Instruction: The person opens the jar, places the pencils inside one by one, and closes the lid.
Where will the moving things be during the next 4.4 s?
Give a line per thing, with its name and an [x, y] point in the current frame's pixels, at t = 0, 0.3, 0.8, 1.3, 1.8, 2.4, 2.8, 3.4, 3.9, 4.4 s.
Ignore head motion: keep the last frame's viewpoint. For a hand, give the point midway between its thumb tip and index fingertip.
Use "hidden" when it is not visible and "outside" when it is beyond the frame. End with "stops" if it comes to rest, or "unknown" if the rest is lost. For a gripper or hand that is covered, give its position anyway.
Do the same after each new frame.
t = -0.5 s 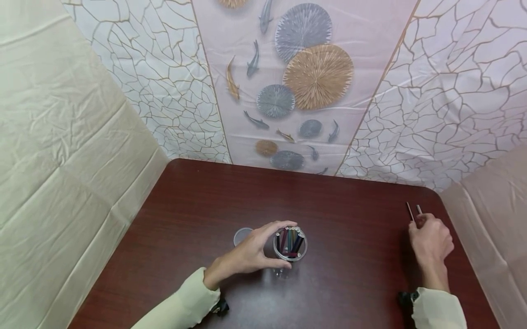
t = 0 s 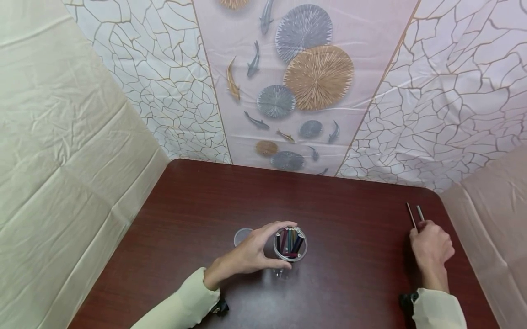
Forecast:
black pencil: [417, 232] [416, 232] [416, 233] [412, 224] [398, 210] [378, 201] [366, 202] [347, 209] [322, 225] [301, 241]
right hand: [421, 226] [419, 228] [418, 229] [414, 223] [402, 209] [382, 203] [370, 206] [347, 214] [320, 227] [307, 242]

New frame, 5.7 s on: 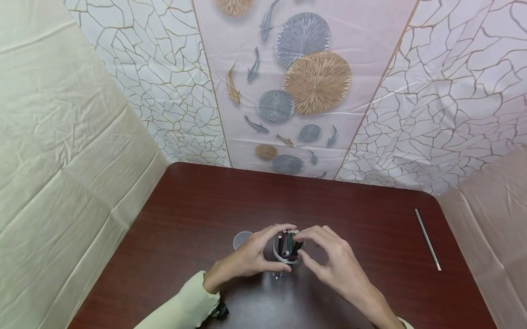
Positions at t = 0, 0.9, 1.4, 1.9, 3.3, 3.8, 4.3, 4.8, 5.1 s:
gray-green pencil: [427, 239] [427, 239] [427, 239] hidden [427, 239] [426, 239] [426, 237] [425, 228] [421, 217]
right hand: [301, 245] [292, 256] [336, 224] [396, 212] [434, 240] [433, 240] [433, 240] [431, 230] [426, 219]

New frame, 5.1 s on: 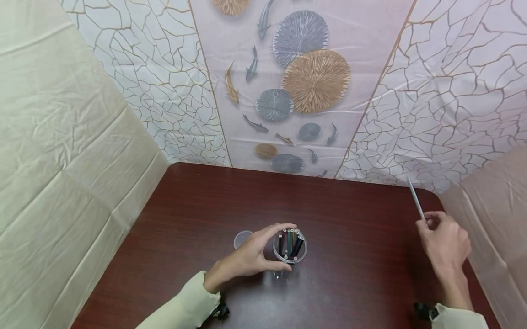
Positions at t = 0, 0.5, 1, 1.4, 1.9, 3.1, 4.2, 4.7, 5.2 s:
gray-green pencil: [422, 216] [411, 197] [382, 192] [354, 199] [327, 212] [288, 250] hidden hidden hidden
right hand: [427, 218] [416, 205] [384, 203] [354, 212] [322, 223] [297, 243] [294, 246] [301, 244] [295, 249]

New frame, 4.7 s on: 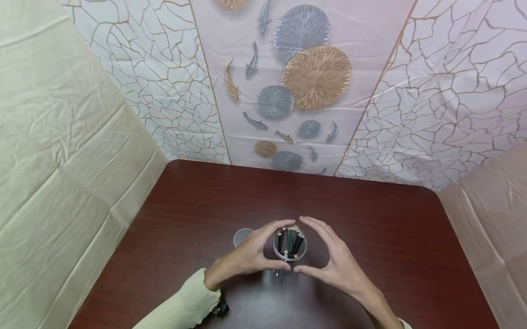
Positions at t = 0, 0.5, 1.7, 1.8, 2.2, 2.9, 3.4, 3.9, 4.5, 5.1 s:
round clear plastic jar lid: [244, 239] [244, 239] [245, 240] [245, 240] [246, 238] [250, 223] [264, 222] [268, 222] [290, 242] [291, 243]
left hand: [296, 244] [284, 236] [255, 239] [255, 239] [254, 236] [259, 221] [272, 220] [277, 222] [298, 241] [300, 243]
right hand: [302, 242] [296, 247] [291, 250] stops

